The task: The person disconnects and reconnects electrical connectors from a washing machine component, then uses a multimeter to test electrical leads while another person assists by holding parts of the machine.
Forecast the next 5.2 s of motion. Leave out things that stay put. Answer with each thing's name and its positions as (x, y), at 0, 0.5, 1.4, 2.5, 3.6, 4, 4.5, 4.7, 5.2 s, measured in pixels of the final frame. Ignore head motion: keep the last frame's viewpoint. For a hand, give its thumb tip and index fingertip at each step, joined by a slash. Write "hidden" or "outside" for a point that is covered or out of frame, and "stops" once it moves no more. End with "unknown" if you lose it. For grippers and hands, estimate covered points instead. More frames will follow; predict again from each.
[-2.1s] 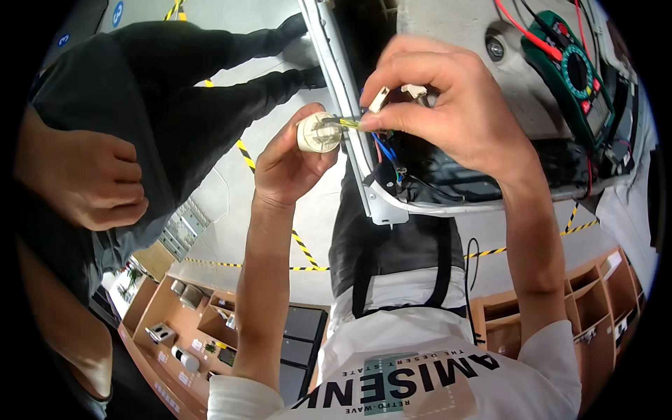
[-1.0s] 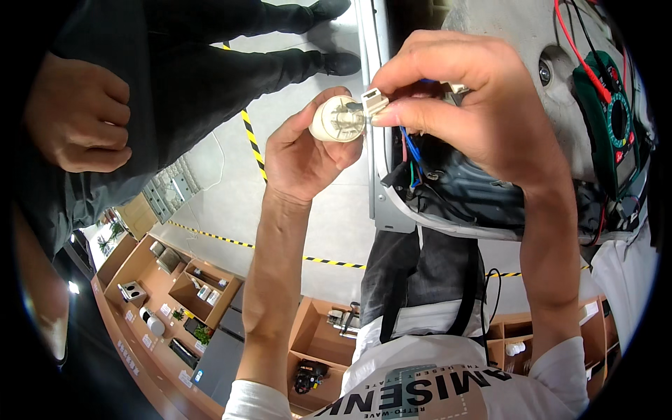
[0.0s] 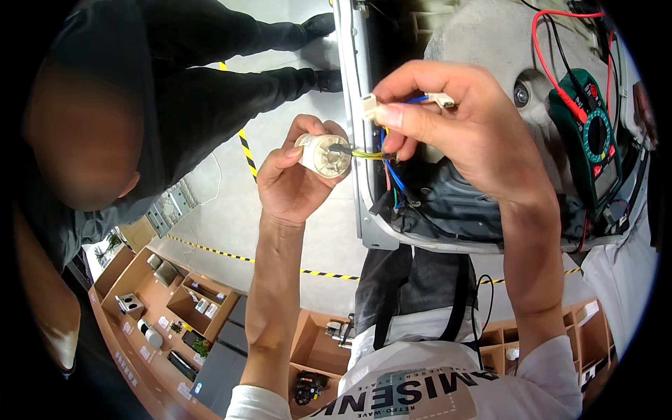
white cylindrical filter capacitor: (326, 154) (320, 154) (310, 150) (316, 157) (321, 167) (316, 166) (313, 163) (316, 161) (309, 152)
white connector on brown wire: (371, 107) (352, 121) (351, 150) (368, 152) (354, 174) (339, 177) (320, 172) (316, 168) (314, 162)
white connector on blue wire: (441, 100) (431, 107) (423, 121) (432, 116) (423, 146) (420, 148) (423, 119) (415, 94) (387, 77)
left hand: (288, 147)/(315, 131) (301, 162)/(311, 117) (313, 179)/(298, 124) (337, 190)/(310, 148) (345, 198)/(332, 145) (334, 203)/(318, 146) (308, 188)/(308, 134) (305, 183)/(310, 135) (299, 179)/(305, 124)
right hand: (382, 115)/(373, 112) (375, 123)/(362, 114) (372, 140)/(372, 137) (389, 158)/(381, 136) (389, 167)/(379, 149) (385, 158)/(376, 150) (396, 136)/(369, 112) (386, 114)/(365, 106) (377, 107)/(369, 94)

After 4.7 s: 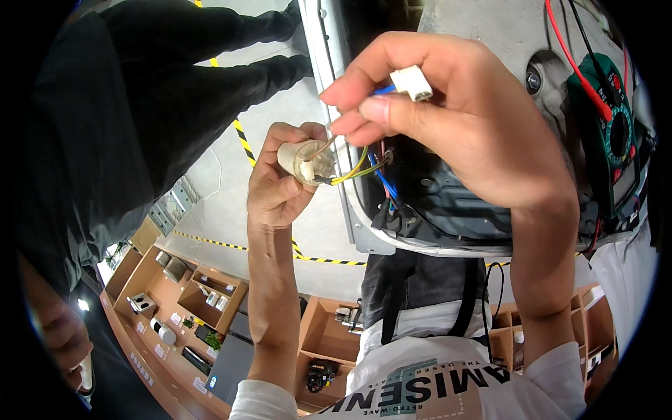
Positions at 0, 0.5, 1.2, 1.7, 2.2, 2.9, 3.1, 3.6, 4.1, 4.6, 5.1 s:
white cylindrical filter capacitor: (304, 162) (294, 155) (305, 151) (311, 155) (304, 158) (312, 149) (313, 148) (321, 142) stops
white connector on brown wire: (306, 169) (300, 165) (311, 138) (333, 128) (319, 126) (324, 115) (328, 111) (339, 109) (340, 104) stops
white connector on blue wire: (412, 83) (375, 65) (358, 67) (362, 110) (352, 140) (347, 140) (353, 134) (363, 135) (367, 126) stops
left hand: (293, 187)/(297, 133) (284, 187)/(288, 122) (245, 141)/(313, 122) (266, 119)/(328, 140) (263, 126)/(321, 139) (264, 122)/(322, 127) (269, 120)/(326, 132) (273, 110)/(333, 125) (272, 104)/(332, 125) (280, 101)/(333, 118) (284, 101)/(330, 125)
right hand: (377, 109)/(351, 100) (364, 102)/(354, 86) (354, 108)/(334, 85) (373, 126)/(347, 94) (370, 147)/(351, 128) (370, 139)/(377, 128) (379, 136)/(381, 125) (392, 141)/(387, 134) (394, 127)/(393, 124) (393, 124)/(397, 123) (393, 127)/(391, 121)

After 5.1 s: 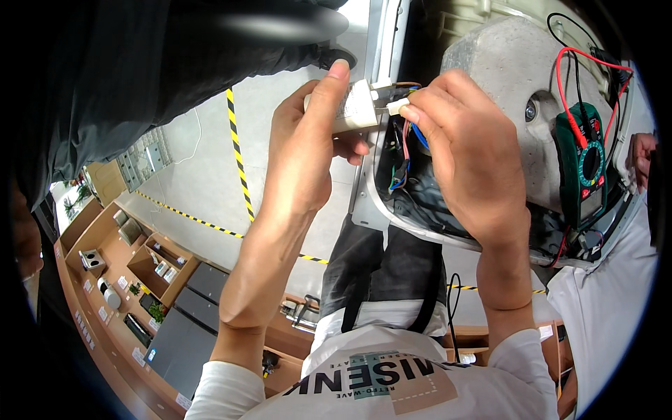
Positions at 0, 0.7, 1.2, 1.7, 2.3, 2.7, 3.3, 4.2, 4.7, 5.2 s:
white cylindrical filter capacitor: (355, 107) (351, 113) (366, 111) (362, 98) (369, 59) (379, 36) (336, 80) (343, 89) (336, 84) (338, 81)
white connector on brown wire: (381, 84) (380, 91) (390, 89) (396, 79) hidden hidden (368, 91) hidden hidden (370, 89)
white connector on blue wire: (398, 106) (393, 115) (402, 114) (398, 104) (409, 93) (400, 65) (349, 77) (347, 87) hidden hidden
wires with black connectors: hidden hidden hidden hidden hidden hidden (398, 168) (399, 161) (398, 159) (401, 155)
left hand: (340, 62)/(358, 100) (330, 74)/(352, 103) (348, 72)/(363, 104) (332, 43)/(364, 90) (395, 72)/(368, 46) outside/(365, 43) (315, 49)/(349, 81) (323, 57)/(358, 84) (317, 52)/(354, 80) (314, 48)/(355, 81)
right hand: (419, 112)/(417, 108) (414, 129)/(414, 114) (407, 138)/(415, 118) (418, 126)/(426, 81) (460, 89)/(453, 57) (487, 154)/(487, 143) (402, 170)/(406, 153) (402, 168)/(409, 152) (402, 163)/(408, 150) (406, 159)/(410, 145)

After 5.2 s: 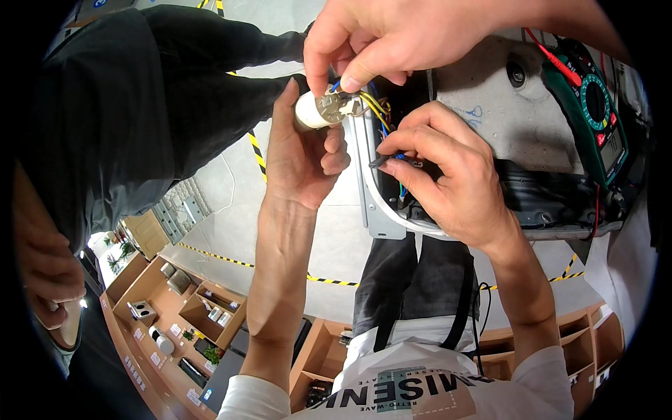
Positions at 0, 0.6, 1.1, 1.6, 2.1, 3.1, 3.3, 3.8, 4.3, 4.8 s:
left hand: (291, 85)/(334, 104) (295, 84)/(336, 104) (295, 85)/(333, 106) (292, 83)/(332, 102) (294, 77)/(338, 85) (294, 88)/(333, 105) (293, 86)/(333, 104) (305, 73)/(357, 84) (296, 90)/(339, 105) (299, 91)/(338, 108)

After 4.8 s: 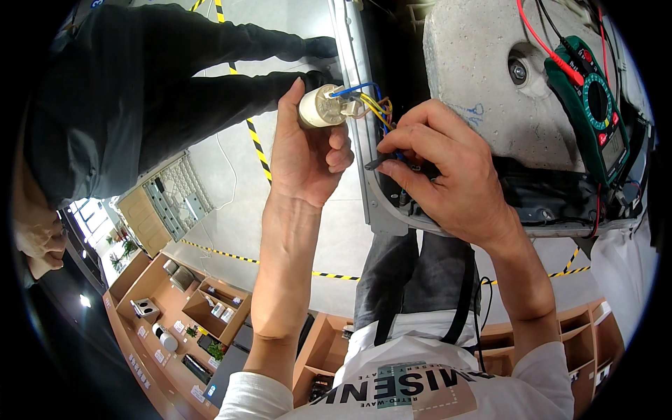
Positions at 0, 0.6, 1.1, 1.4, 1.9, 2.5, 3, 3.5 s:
white cylindrical filter capacitor: (322, 107) (319, 104) (316, 108) (315, 108) (316, 114) (322, 108) (318, 100) (322, 93)
white connector on brown wire: (351, 108) (347, 106) (344, 109) (344, 109) (354, 112) (360, 109) (353, 99) (356, 94)
white connector on blue wire: (330, 92) (325, 91) (324, 93) (326, 94) (341, 93) (344, 88) (344, 77) (349, 77)
wires with black connectors: (378, 162) (375, 161) (372, 162) (372, 157) (380, 149) (379, 110) (378, 95) (387, 107)
left hand: (295, 86)/(335, 103) (292, 87)/(336, 104) (290, 90)/(332, 108) (286, 89)/(326, 107) (272, 82)/(323, 106) (310, 95)/(320, 94) (294, 81)/(315, 89) (290, 65)/(317, 83)
right hand: (391, 167)/(392, 148) (389, 167)/(392, 143) (385, 167)/(389, 149) (387, 160)/(386, 144) (393, 154)/(385, 106) (386, 118)/(381, 101) (376, 106)/(381, 90) (384, 126)/(389, 77)

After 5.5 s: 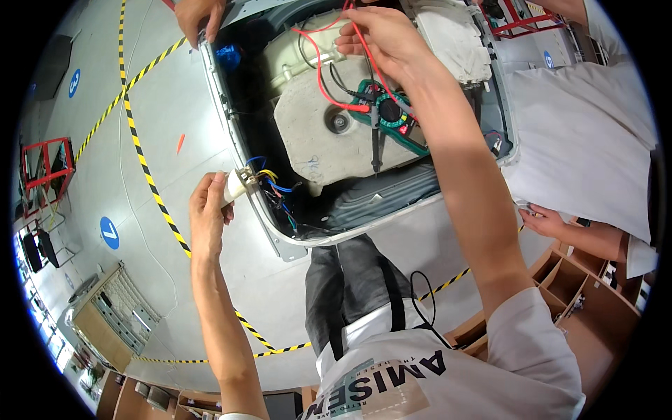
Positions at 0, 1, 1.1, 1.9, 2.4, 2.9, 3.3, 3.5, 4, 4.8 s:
white cylindrical filter capacitor: (236, 184) (231, 190) (230, 189) (226, 192) (228, 194) (232, 197) (234, 199) stops
white connector on brown wire: (252, 185) (246, 186) (246, 187) (243, 191) (246, 189) (250, 193) (252, 197) (251, 199) stops
white connector on blue wire: (245, 170) (240, 174) (240, 174) (239, 177) (241, 176) (244, 179) (245, 182) (245, 184) stops
red and black multimeter probes: (359, 37) (419, 151) (396, 149) (368, 131) (312, 178) (287, 227) (278, 234) (274, 237) (267, 246) (270, 244)
left hand: (218, 172)/(234, 185) (212, 179)/(227, 181) (212, 179)/(228, 180) (204, 180)/(227, 181) (204, 183)/(229, 186) (209, 186)/(232, 188) (210, 189)/(233, 190) (212, 192)/(231, 193) (213, 197)/(227, 195) (213, 197)/(227, 194)
right hand: (351, 8)/(351, 12) (477, 117)/(453, 96) (449, 106)/(427, 87) (338, 121)/(344, 127) (301, 178)/(283, 165) (274, 221)/(263, 199) (268, 229)/(254, 203) (263, 232)/(251, 206) (257, 234)/(250, 212) (264, 236)/(252, 210)

